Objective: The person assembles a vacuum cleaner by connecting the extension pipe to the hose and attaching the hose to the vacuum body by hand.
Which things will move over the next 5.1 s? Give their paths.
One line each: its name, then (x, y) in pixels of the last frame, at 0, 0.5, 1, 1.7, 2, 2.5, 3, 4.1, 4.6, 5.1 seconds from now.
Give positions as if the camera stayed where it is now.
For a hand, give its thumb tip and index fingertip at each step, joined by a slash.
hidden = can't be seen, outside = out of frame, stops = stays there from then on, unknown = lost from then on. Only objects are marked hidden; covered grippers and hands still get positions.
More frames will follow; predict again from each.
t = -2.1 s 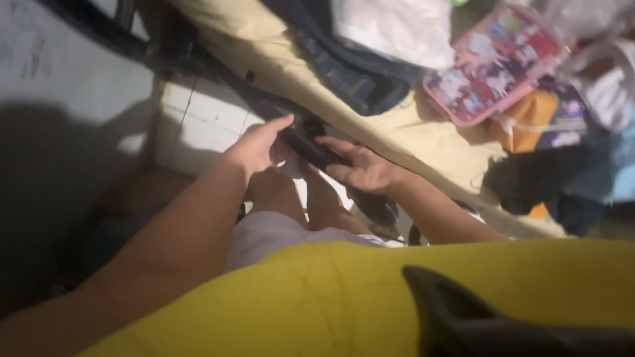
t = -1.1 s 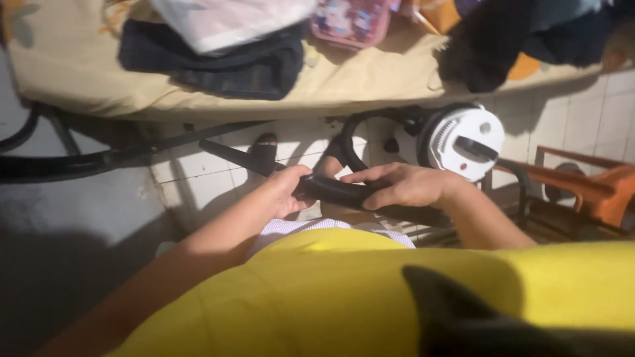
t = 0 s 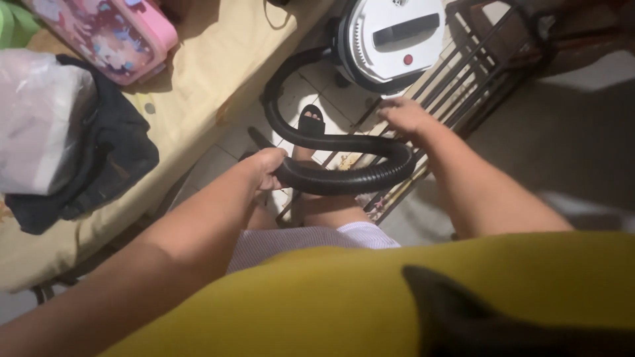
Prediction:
black vacuum hose with crevice nozzle: (332, 180) (333, 188) (333, 193) (337, 204) (337, 197) (315, 189) (292, 224) (427, 173) (480, 121) (567, 69)
left hand: (286, 154)/(292, 161) (297, 146)/(296, 156) (298, 146)/(299, 154) (292, 156)/(295, 166) (293, 151)/(291, 160) (283, 150)/(279, 159) (277, 182)/(275, 187) (430, 123)/(431, 102) (408, 99)/(398, 93) (420, 44)/(405, 53)
right hand: (378, 113)/(385, 100) (384, 80)/(410, 64) (389, 81)/(409, 60) (363, 158)/(374, 144) (372, 173)/(377, 161) (368, 176)/(366, 176) (322, 232)/(335, 209) (461, 147)/(428, 146) (505, 77)/(480, 88) outside

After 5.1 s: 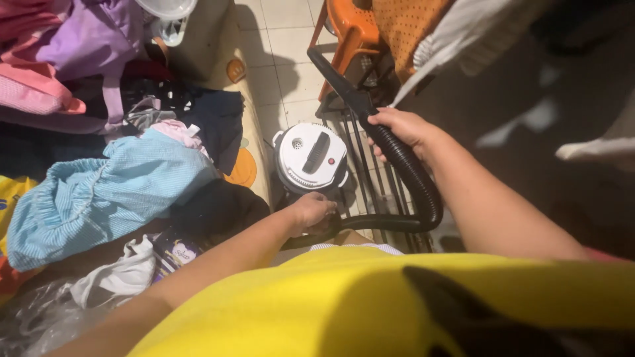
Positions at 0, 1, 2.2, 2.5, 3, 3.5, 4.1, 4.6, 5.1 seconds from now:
black vacuum hose with crevice nozzle: (399, 157) (350, 70) (356, 2) outside outside outside outside outside outside
white canister vacuum cleaner: (311, 158) (282, 72) outside outside outside outside outside outside outside
left hand: (336, 203)/(334, 207) (308, 126)/(306, 132) (318, 57)/(313, 65) (312, 32)/(308, 46) outside outside outside outside outside
right hand: (372, 120)/(369, 121) (333, 44)/(331, 62) outside outside outside outside outside outside outside

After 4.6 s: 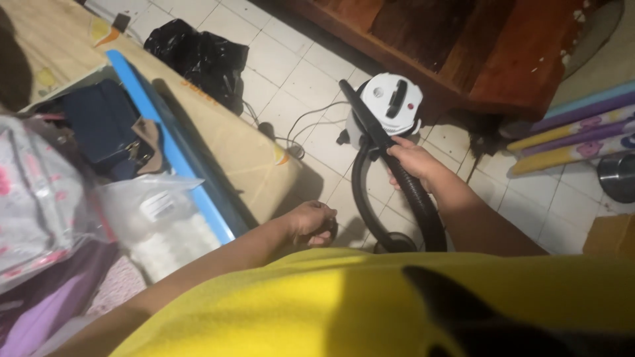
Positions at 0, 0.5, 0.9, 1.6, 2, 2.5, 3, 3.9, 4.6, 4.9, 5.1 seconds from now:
black vacuum hose with crevice nozzle: (405, 178) (410, 152) (399, 99) (366, 42) (360, 31) (387, 15) (405, 27) (416, 81) (377, 27) outside outside
left hand: (336, 210)/(337, 219) (339, 176)/(336, 180) (324, 120)/(326, 130) (308, 78)/(313, 90) (324, 45)/(329, 57) (356, 23)/(360, 39) (394, 19)/(388, 36) (407, 68)/(400, 88) (389, 18)/(390, 42) outside/(358, 1) outside
right hand: (390, 150)/(391, 137) (382, 130)/(385, 110) (374, 85)/(370, 69) (352, 43)/(346, 29) (359, 37)/(351, 27) (384, 17)/(376, 14) (409, 15)/(408, 15) (426, 76)/(425, 69) (376, 20)/(376, 17) outside outside

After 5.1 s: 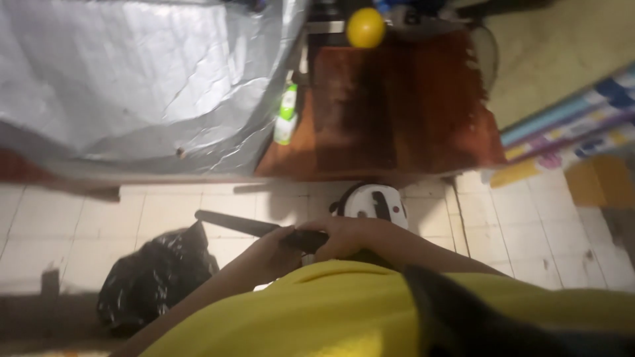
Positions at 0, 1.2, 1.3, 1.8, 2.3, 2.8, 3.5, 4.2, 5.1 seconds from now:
black vacuum hose with crevice nozzle: (309, 240) (355, 229) (337, 231) (210, 234) (94, 237) (204, 193) (377, 188) (323, 146) (323, 151)
left hand: (294, 224)/(315, 231) (329, 211)/(345, 220) (312, 213)/(328, 218) (213, 213)/(225, 220) (106, 208)/(116, 209) (230, 158)/(211, 141) (373, 170)/(363, 165) (329, 141)/(323, 145) (321, 128)/(308, 126)
right hand: (313, 266)/(299, 230) (361, 245)/(341, 223) (343, 248)/(324, 221) (226, 256)/(186, 214) (154, 259)/(128, 210) (246, 220)/(246, 188) (355, 215)/(371, 191) (317, 170)/(330, 167) (317, 183)/(331, 176)

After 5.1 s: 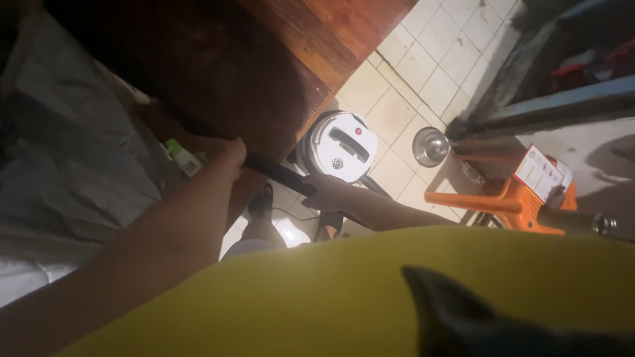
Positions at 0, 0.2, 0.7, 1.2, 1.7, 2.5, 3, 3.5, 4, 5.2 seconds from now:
black vacuum hose with crevice nozzle: (286, 177) (281, 176) (275, 188) (290, 190) (325, 199) (325, 199) (325, 199) (325, 199) (325, 199) hidden
left hand: (238, 135)/(218, 140) (240, 140)/(219, 139) (246, 147)/(230, 134) (263, 158)/(250, 144) (319, 164)/(306, 152) (445, 190)/(435, 186) (467, 191)/(455, 189) (525, 181)/(513, 182) (543, 171)/(529, 171) (595, 49)/(579, 46)
right hand: (306, 203)/(303, 177) (299, 201)/(297, 183) (294, 202)/(297, 194) (313, 203)/(313, 192) (352, 215)/(348, 203) (480, 211)/(468, 203) (511, 205)/(494, 196) (584, 159)/(566, 154) (628, 141)/(615, 133) outside

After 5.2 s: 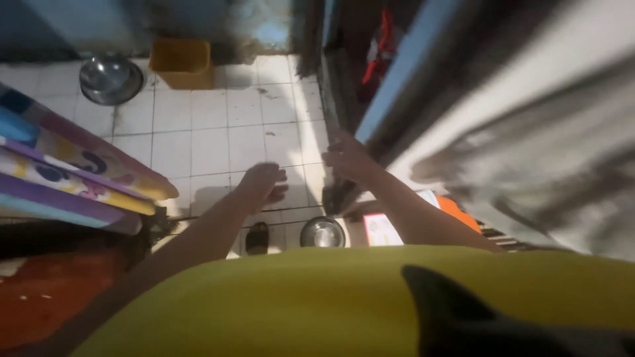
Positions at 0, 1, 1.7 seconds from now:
red mop with metal handle: (380, 48) (380, 48) outside
left hand: (283, 171)/(279, 166) (277, 12)/(278, 13) outside
right hand: (324, 156)/(330, 131) outside outside

